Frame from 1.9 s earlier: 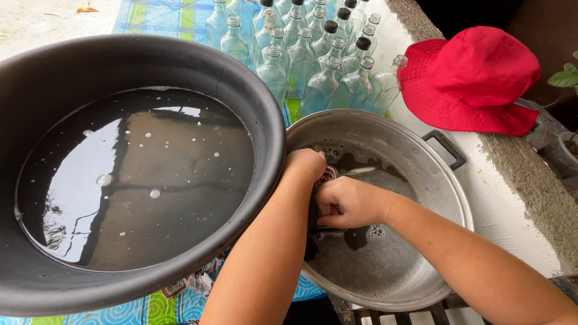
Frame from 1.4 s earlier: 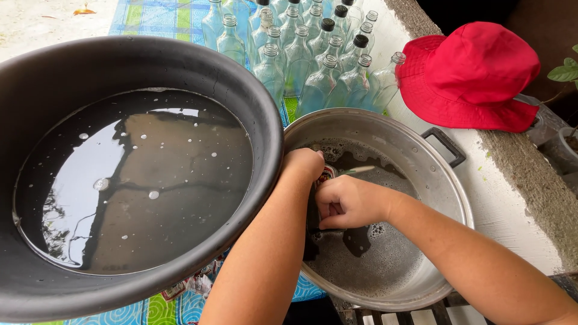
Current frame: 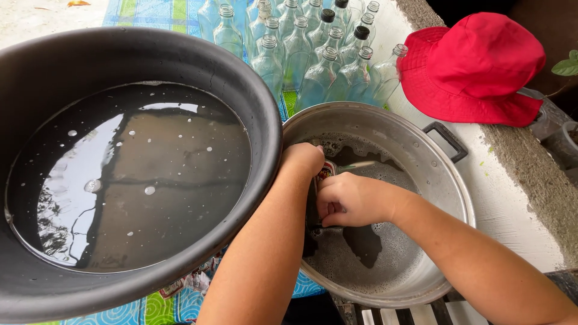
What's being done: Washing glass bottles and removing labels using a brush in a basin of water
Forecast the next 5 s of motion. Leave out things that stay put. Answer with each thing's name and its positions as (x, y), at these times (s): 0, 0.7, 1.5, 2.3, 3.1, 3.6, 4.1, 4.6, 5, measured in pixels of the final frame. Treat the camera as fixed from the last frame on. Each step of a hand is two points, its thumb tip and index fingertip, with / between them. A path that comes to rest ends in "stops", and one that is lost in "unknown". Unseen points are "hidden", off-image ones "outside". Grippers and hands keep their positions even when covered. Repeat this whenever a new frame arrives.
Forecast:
right hand: (324, 224)/(330, 217) (327, 220)/(333, 213) (322, 222)/(333, 219) (325, 218)/(329, 216) (323, 224)/(330, 219) (326, 218)/(332, 215) (334, 210)/(340, 211) (336, 208)/(343, 209) (330, 207)/(338, 204)

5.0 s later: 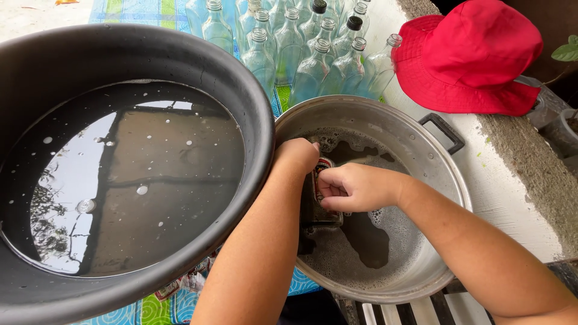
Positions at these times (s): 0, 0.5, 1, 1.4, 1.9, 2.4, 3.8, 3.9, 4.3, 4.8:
flat clear glass bottle: (315, 195) (316, 197) (319, 199) (319, 194) (320, 190) (325, 193) (327, 184) stops
printed paper bottle label: (322, 171) (322, 175) (324, 179) (331, 170) (338, 150) (343, 147) (344, 121) (355, 110) (291, 159) (185, 270)
left hand: (316, 144)/(303, 161) (314, 144)/(302, 161) (315, 144)/(303, 162) (314, 145)/(302, 161) (315, 146)/(300, 151) (347, 125)/(338, 139) (342, 130)/(333, 126) (345, 129)/(331, 105) (277, 154)/(271, 149) (200, 301)/(202, 303)
right hand: (326, 203)/(334, 200) (327, 209)/(334, 205) (336, 193)/(336, 200) (341, 160)/(346, 164) (350, 135)/(353, 135) (354, 125)/(358, 125) (351, 122)/(350, 120) (350, 127)/(352, 115) (303, 158)/(297, 133) (196, 263)/(202, 260)

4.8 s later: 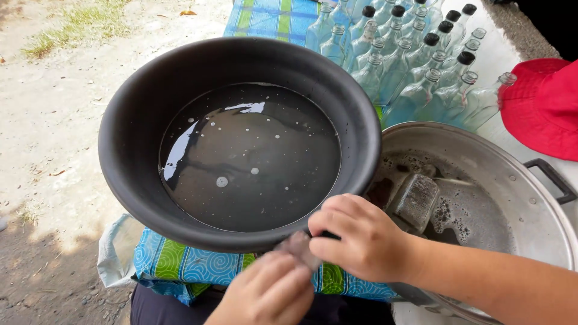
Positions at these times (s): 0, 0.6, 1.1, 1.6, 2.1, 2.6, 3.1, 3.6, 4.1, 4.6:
flat clear glass bottle: (415, 199) (415, 199) (415, 199) (399, 220) (414, 179) (407, 176) (403, 170) stops
printed paper bottle label: (300, 250) (273, 257) hidden hidden hidden hidden hidden hidden hidden hidden
white and teal toothbrush: (454, 181) (454, 181) (443, 187) (456, 217) (443, 177) (451, 198) (451, 170) (437, 174) (429, 193) (439, 200)
left hand: (304, 281)/(310, 283) (305, 272)/(301, 255) (415, 302)/(403, 298) (428, 215)/(397, 170) (432, 180)/(413, 151) (437, 157)/(422, 151) (422, 135)/(411, 141) (424, 134)/(415, 140) stops
right hand: (315, 246)/(321, 245) (349, 216)/(352, 216) (444, 193)/(447, 183) (439, 214)/(443, 208) (457, 186)/(445, 175) (445, 190)/(436, 189) (463, 171)/(450, 174) (445, 176)/(437, 178) (437, 191)/(433, 190) (449, 200)/(441, 199)

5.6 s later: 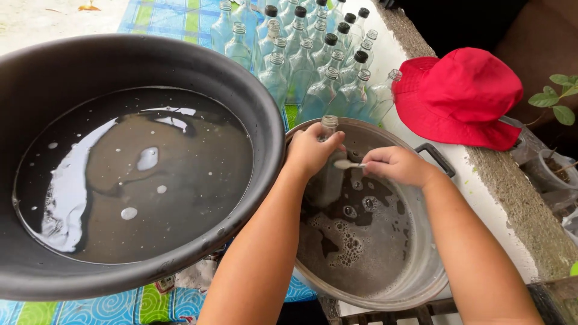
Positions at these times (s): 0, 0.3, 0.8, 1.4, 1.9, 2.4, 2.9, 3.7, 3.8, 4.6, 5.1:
flat clear glass bottle: (326, 172) (326, 177) (326, 193) (329, 183) (328, 183) (327, 192) (325, 194) (326, 192) stops
white and teal toothbrush: (364, 166) (369, 158) (364, 170) (374, 191) (375, 173) (365, 176) (355, 177) (355, 169) (356, 203) (363, 170) (372, 174)
left hand: (343, 138)/(330, 142) (343, 141)/(327, 138) (354, 153)/(338, 160) (346, 142)/(334, 152) (337, 138)/(322, 148) (328, 142)/(306, 149) (327, 146)/(305, 146) (330, 148)/(313, 145) (331, 146)/(313, 143) (326, 144)/(308, 142) (328, 144)/(308, 144)
right hand: (367, 165)/(364, 174) (367, 152)/(367, 165) (362, 171)/(369, 182) (367, 192)/(364, 189) (371, 172)/(368, 175) (360, 172)/(367, 190) (353, 175)/(358, 187) (354, 168)/(354, 180) (356, 205)/(363, 212) (364, 173)/(365, 184) (366, 180)/(370, 183)

